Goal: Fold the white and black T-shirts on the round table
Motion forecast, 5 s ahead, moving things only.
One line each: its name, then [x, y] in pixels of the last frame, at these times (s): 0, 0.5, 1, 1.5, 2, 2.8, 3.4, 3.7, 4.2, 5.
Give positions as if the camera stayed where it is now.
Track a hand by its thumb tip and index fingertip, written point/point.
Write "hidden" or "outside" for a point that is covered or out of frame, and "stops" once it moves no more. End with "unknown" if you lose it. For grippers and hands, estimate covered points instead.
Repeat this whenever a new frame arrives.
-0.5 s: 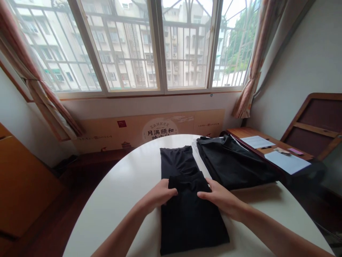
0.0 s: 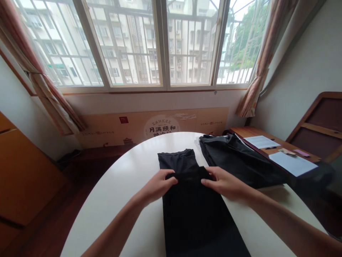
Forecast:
black T-shirt with white lettering: [195, 203] [185, 189] [187, 191] [189, 194] [189, 194] [188, 195] [193, 196] [223, 157] [227, 158] [233, 159]
plain black T-shirt: [238, 160] [238, 160] [238, 160] [238, 160] [235, 160] [268, 171] stops
left hand: [178, 180]/[177, 184] [167, 171]/[155, 165] unknown
right hand: [199, 182]/[195, 177] [188, 171]/[188, 159] [183, 225]/[177, 194] [223, 149]/[222, 142] [246, 142]/[249, 141] [198, 155]/[200, 152] [188, 158]/[187, 157] [224, 126]/[222, 123] unknown

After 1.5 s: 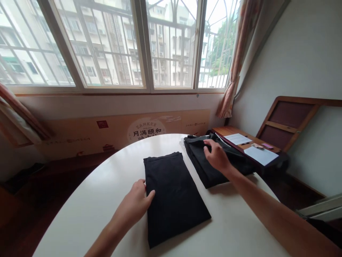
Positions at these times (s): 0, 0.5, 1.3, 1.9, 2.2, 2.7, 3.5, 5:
black T-shirt with white lettering: [174, 196] [174, 196] [173, 197] [178, 197] [203, 156] [207, 156] [213, 157] [213, 157]
plain black T-shirt: [216, 161] [216, 159] [240, 164] stops
left hand: [153, 188]/[148, 186] [152, 189]/[147, 183] [155, 191]/[147, 200] [168, 193]/[167, 192] [199, 163]/[196, 163] [202, 189]/[202, 190] [176, 226]/[173, 187] [184, 229]/[176, 186]
right hand: [205, 149]/[203, 143] [224, 141]/[227, 140] [183, 156]/[184, 154] [172, 161]/[172, 159] [204, 127]/[202, 125] unknown

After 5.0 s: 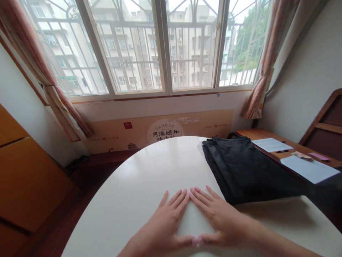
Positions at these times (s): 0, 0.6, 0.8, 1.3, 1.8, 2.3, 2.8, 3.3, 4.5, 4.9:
black T-shirt with white lettering: [239, 166] [239, 166] [239, 166] [239, 166] [239, 166] [239, 166] [235, 165] [154, 163] [174, 178] [162, 188]
left hand: [201, 248]/[193, 194] [200, 246]/[193, 194] [199, 246]/[193, 194] [198, 246]/[193, 194] [199, 246]/[193, 195] [190, 214]/[190, 208] [189, 216]/[191, 221] [175, 192]/[168, 178] [164, 179]/[164, 181] [141, 177]/[143, 182]

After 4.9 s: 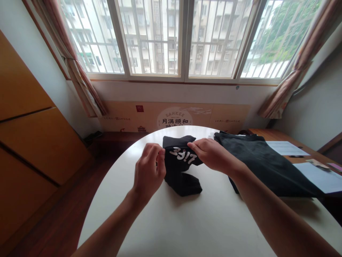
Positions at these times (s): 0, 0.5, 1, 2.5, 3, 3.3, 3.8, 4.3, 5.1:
black T-shirt with white lettering: [181, 163] [151, 152] [163, 143] [182, 133] stops
plain black T-shirt: [265, 164] [265, 164] [253, 164] [178, 172] [203, 176] [196, 154] [157, 146] [152, 149] [152, 149]
off-white T-shirt: hidden hidden hidden [282, 159] [282, 159] [282, 159] [282, 159] [269, 148] [236, 121]
left hand: [161, 150]/[161, 155] [154, 120]/[152, 123] [159, 136]/[153, 132] [184, 136]/[179, 133] [191, 140]/[189, 136] [165, 112]/[164, 112] [158, 128]/[157, 129] [172, 137]/[170, 140] [205, 135]/[200, 133]
right hand: [188, 141]/[198, 155] [210, 130]/[208, 134] [235, 152]/[240, 150] [192, 153]/[198, 155] [205, 125]/[206, 133] [204, 127]/[203, 126] [209, 137]/[208, 139] unknown

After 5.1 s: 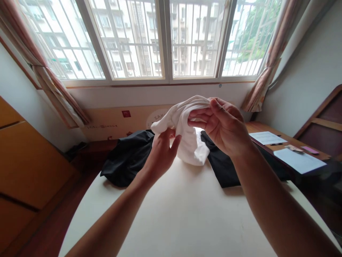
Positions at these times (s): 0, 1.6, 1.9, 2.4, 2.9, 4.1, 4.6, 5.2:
off-white T-shirt: [186, 128] hidden [128, 143] [132, 143] [127, 145] stops
plain black T-shirt: [230, 166] [230, 166] [230, 166] [234, 160] [226, 141] [168, 170] [177, 156] [192, 166]
right hand: [210, 94]/[204, 108] [194, 112]/[195, 119] [204, 129]/[207, 132] [227, 153]/[229, 153] [214, 116]/[219, 118] [190, 126]/[191, 132] [185, 130]/[189, 134] [198, 111]/[203, 116]

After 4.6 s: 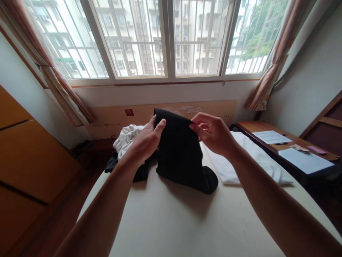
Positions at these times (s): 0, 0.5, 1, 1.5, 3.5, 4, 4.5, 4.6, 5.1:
plain black T-shirt: [182, 151] [196, 161] [201, 165] [165, 165] [144, 151] stops
white T-shirt: [246, 161] [246, 161] [246, 161] [246, 161] [246, 161] [246, 161] [236, 156] [237, 155] [235, 139]
left hand: [168, 121]/[166, 118] [186, 140]/[183, 138] [191, 145]/[189, 137] [155, 109]/[160, 115] [143, 149]/[138, 134] [145, 145]/[138, 133] [142, 142]/[138, 134] [142, 143]/[137, 134] [144, 141]/[140, 136]
right hand: [189, 127]/[192, 131] [202, 108]/[207, 113] [190, 119]/[196, 120] [186, 162]/[184, 150] [222, 146]/[227, 143] [228, 151]/[233, 151] [227, 155]/[233, 155] [229, 154]/[233, 154] [234, 118]/[236, 122]

